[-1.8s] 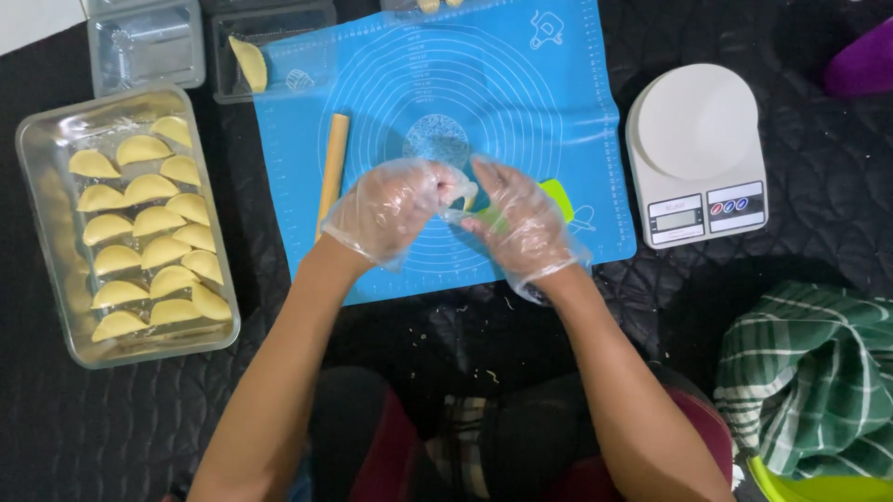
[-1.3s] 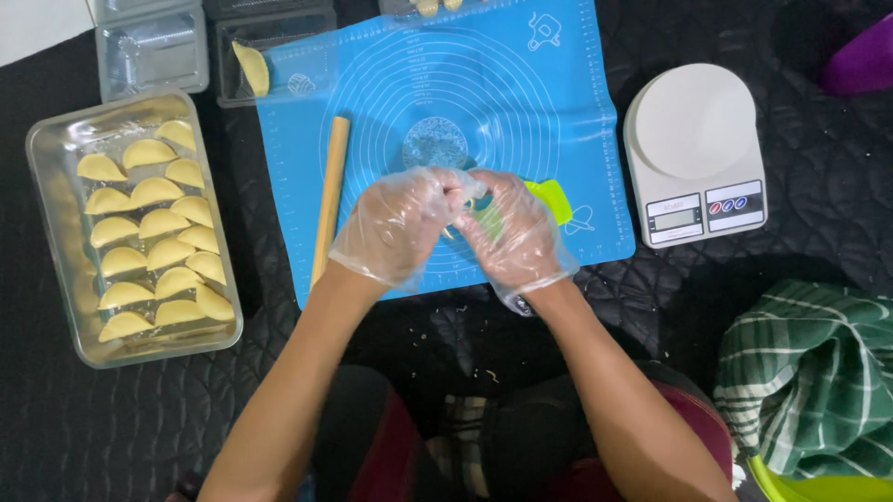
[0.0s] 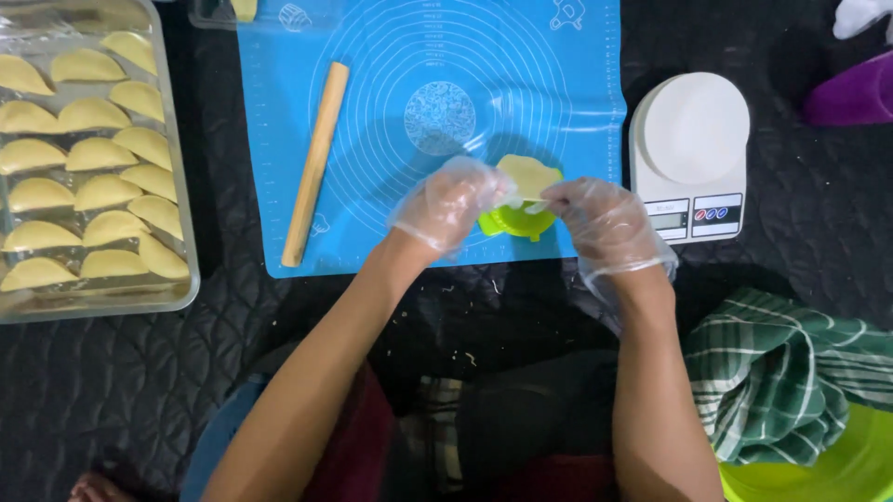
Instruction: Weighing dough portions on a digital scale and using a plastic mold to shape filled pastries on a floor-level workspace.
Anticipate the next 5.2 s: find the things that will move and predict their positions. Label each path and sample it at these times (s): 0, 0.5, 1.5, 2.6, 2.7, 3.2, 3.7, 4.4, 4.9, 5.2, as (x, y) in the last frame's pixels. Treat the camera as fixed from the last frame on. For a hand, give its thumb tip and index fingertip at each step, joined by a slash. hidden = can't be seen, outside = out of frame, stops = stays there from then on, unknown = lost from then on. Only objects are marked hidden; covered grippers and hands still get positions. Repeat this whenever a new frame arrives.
flat round dough wrapper: (527, 179) (523, 186) (518, 196) (524, 202) (523, 198) (527, 198) stops
lime green plastic pastry mold: (520, 218) (520, 218) (526, 204) (531, 207) stops
left hand: (485, 195)/(500, 190) (483, 216)/(491, 209) (486, 214)/(469, 219) (467, 220)/(473, 222) (506, 254)/(511, 194) (497, 275)/(518, 227) (513, 269)/(514, 221) (509, 239)/(512, 236) (519, 240)/(506, 236) (505, 243)/(506, 246)
right hand: (553, 209)/(548, 208) (547, 221)/(549, 228) (538, 267)/(517, 239) (603, 173)/(617, 178) (605, 164)/(615, 167) (596, 165)/(614, 156) (599, 160)/(618, 148) (585, 158)/(611, 140) stops

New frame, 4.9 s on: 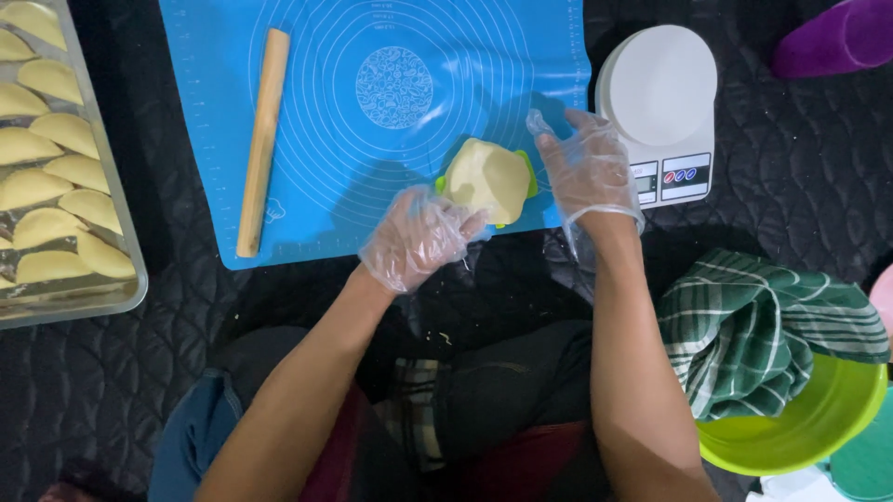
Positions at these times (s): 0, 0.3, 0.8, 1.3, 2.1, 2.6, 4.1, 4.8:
left hand: (477, 220)/(464, 217) (463, 222)/(464, 226) (467, 213)/(477, 213) (481, 230)/(467, 189) (484, 205)/(474, 155) (480, 198)/(485, 148) (488, 181)/(495, 139) (499, 161)/(487, 110)
right hand: (545, 136)/(569, 116) (543, 138)/(566, 117) (545, 139)/(568, 119) (542, 140)/(566, 122) (524, 163)/(550, 147) (538, 160)/(564, 139) (524, 140)/(556, 122) (537, 149)/(558, 132)

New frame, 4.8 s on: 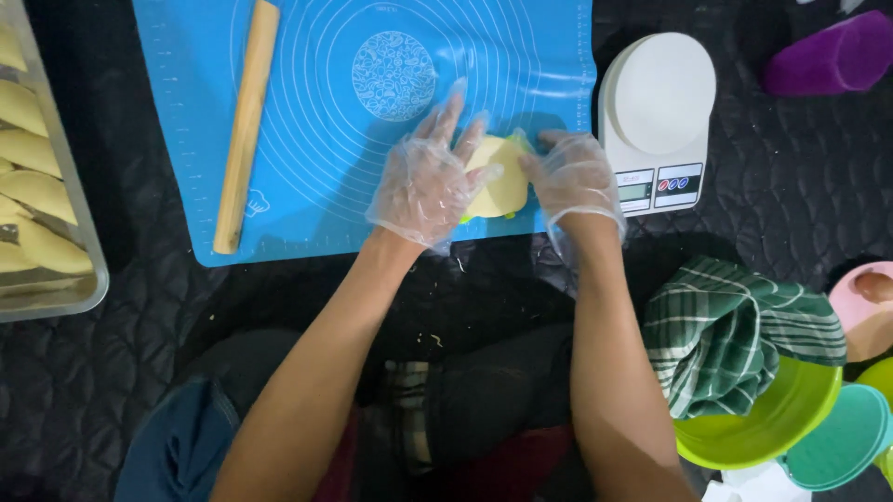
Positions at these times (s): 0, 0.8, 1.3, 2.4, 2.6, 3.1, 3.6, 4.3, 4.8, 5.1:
flat round dough wrapper: (498, 177) (465, 177) (465, 177) (465, 177) (465, 177) (465, 177) (465, 177) (473, 147) (479, 148) (455, 169)
lime green plastic pastry mold: (497, 188) (448, 184) stops
left hand: (494, 165)/(484, 114) (465, 319)/(440, 275) (462, 242)/(438, 224) (447, 244)/(436, 232) (453, 235)/(434, 225) (454, 227)/(435, 217) (460, 224)/(443, 211) (422, 208)/(408, 214) (449, 172)/(434, 189) (434, 162)/(425, 176)
right hand: (526, 156)/(543, 141) (528, 183)/(548, 167) (548, 184)/(544, 177) (567, 159)/(573, 128) (546, 143)/(566, 133) (536, 152)/(560, 132) (524, 160)/(554, 127) (490, 206)/(496, 159) (482, 204)/(503, 142) (450, 212)/(475, 146)

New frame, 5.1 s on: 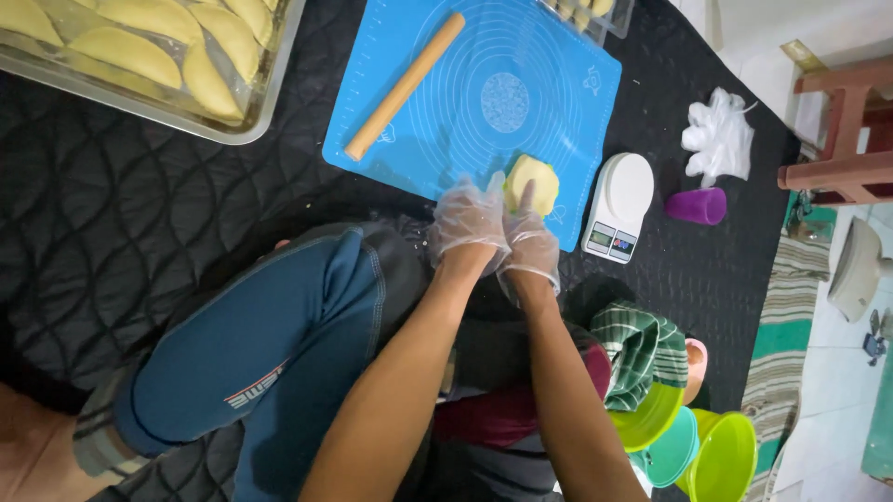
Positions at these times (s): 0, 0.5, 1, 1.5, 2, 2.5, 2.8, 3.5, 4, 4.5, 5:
flat round dough wrapper: (533, 185) (535, 182) (533, 178) (529, 180) (526, 181) (534, 188) (534, 188) (534, 188) (523, 182) (501, 174) (524, 217)
lime green plastic pastry mold: (527, 188) (527, 188) (527, 188) (515, 187) (518, 187) (527, 191) (527, 191) (527, 191) (522, 184) (504, 177) (537, 232)
left hand: (502, 179)/(475, 189) (499, 178)/(472, 185) (493, 178)/(455, 190) (495, 185)/(466, 192) (494, 186)/(468, 195) (493, 182)/(467, 189) (495, 183)/(465, 189) (492, 184)/(466, 185) (501, 185)/(481, 186) (491, 182)/(479, 190) (497, 184)/(491, 214)
right hand: (500, 216)/(529, 182) (512, 212)/(523, 172) (506, 196)/(510, 183) (517, 166)/(536, 150) (538, 176)/(553, 162) (563, 201)/(576, 174) (557, 199)/(581, 184) (565, 212)/(576, 199) (566, 181)/(552, 192) (531, 191)/(529, 191) (555, 240)/(536, 241)

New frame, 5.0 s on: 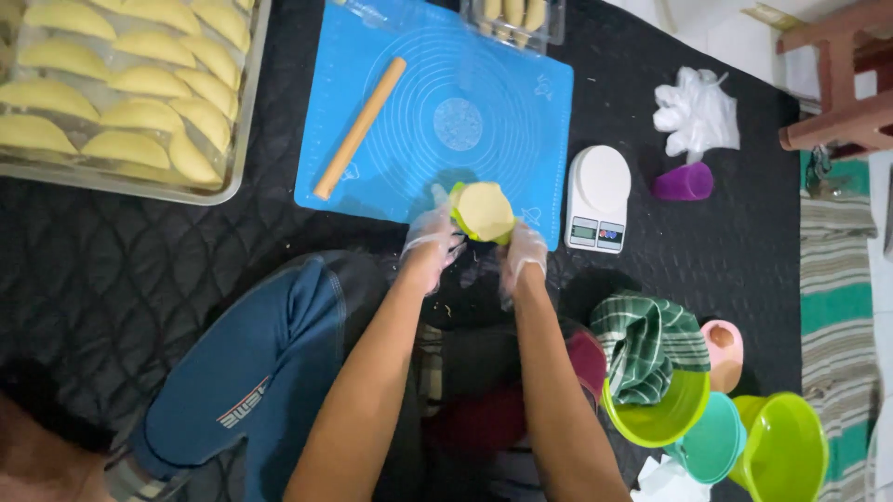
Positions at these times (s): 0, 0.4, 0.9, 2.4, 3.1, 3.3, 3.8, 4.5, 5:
flat round dough wrapper: (484, 211) (535, 288) (528, 360) (495, 330) (504, 327) (497, 316) (497, 314) (493, 312) (504, 305)
lime green plastic pastry mold: (483, 216) (551, 306) (557, 377) (513, 341) (522, 339) (515, 327) (515, 323) (510, 322) (524, 316)
scoop of pale pastry filling: hidden hidden hidden (695, 449) (695, 449) (695, 449) (692, 445) (688, 440) (696, 430)
left hand: (438, 184)/(450, 214) (502, 260)/(507, 264) (501, 336)/(510, 325) (483, 315)/(485, 293) (490, 313)/(495, 295) (485, 304)/(484, 286) (484, 300)/(487, 283) (477, 300)/(481, 281) (493, 292)/(491, 274)
right hand: (522, 226)/(506, 231) (563, 297)/(563, 280) (613, 411)/(594, 386) (697, 479)/(698, 479) (714, 482)/(720, 483) (714, 485)/(712, 479) (700, 475)/(708, 481) (687, 469)/(684, 477) (675, 494)/(694, 495)

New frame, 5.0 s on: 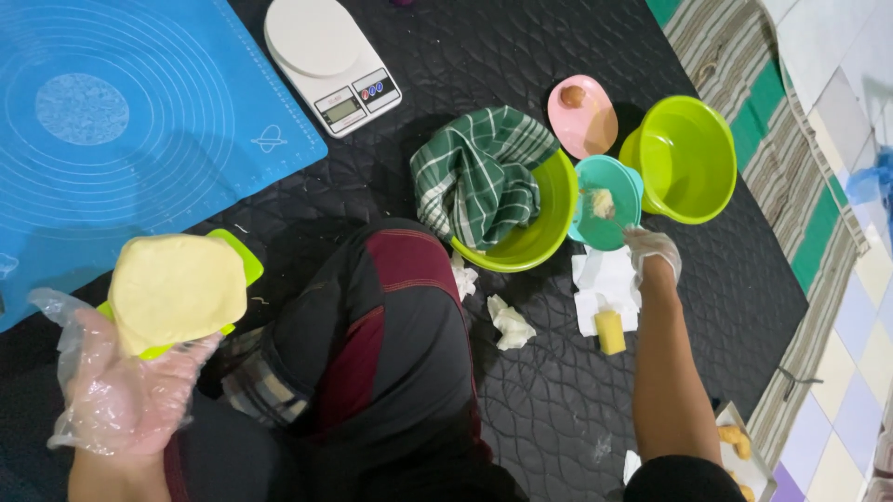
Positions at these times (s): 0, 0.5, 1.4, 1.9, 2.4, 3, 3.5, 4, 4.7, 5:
flat round dough wrapper: (177, 290) (200, 289) (200, 287) (201, 284) (273, 287) (289, 296) (280, 296) stops
lime green plastic pastry mold: (183, 294) (204, 293) (204, 292) (207, 289) (280, 293) (295, 308) (288, 310) stops
metal spoon: (614, 215) (619, 221) (627, 221) (629, 223) (598, 192) (336, 274) (307, 279) (311, 274) (598, 199) (615, 234)
scoop of pale pastry filling: (601, 202) (607, 208) (618, 206) (620, 206) (573, 179) (241, 318) (170, 346) (238, 315) (234, 313) (241, 310)
left hand: (84, 312)/(150, 265) (110, 307)/(176, 263) (105, 306)/(175, 262) (113, 302)/(171, 260) (183, 295)/(235, 274) (200, 293)/(257, 281) (187, 292)/(253, 280) (173, 292)/(247, 280) (182, 309)/(250, 284) (189, 308)/(248, 287)
right hand: (628, 263)/(646, 252) (630, 273)/(646, 261) (641, 289)/(635, 256) (636, 268)/(640, 253) (614, 223)/(616, 217) (382, 273)/(372, 264) (356, 266)/(349, 278) (375, 266)/(351, 276) (597, 258)/(600, 225) (624, 253)/(621, 245)

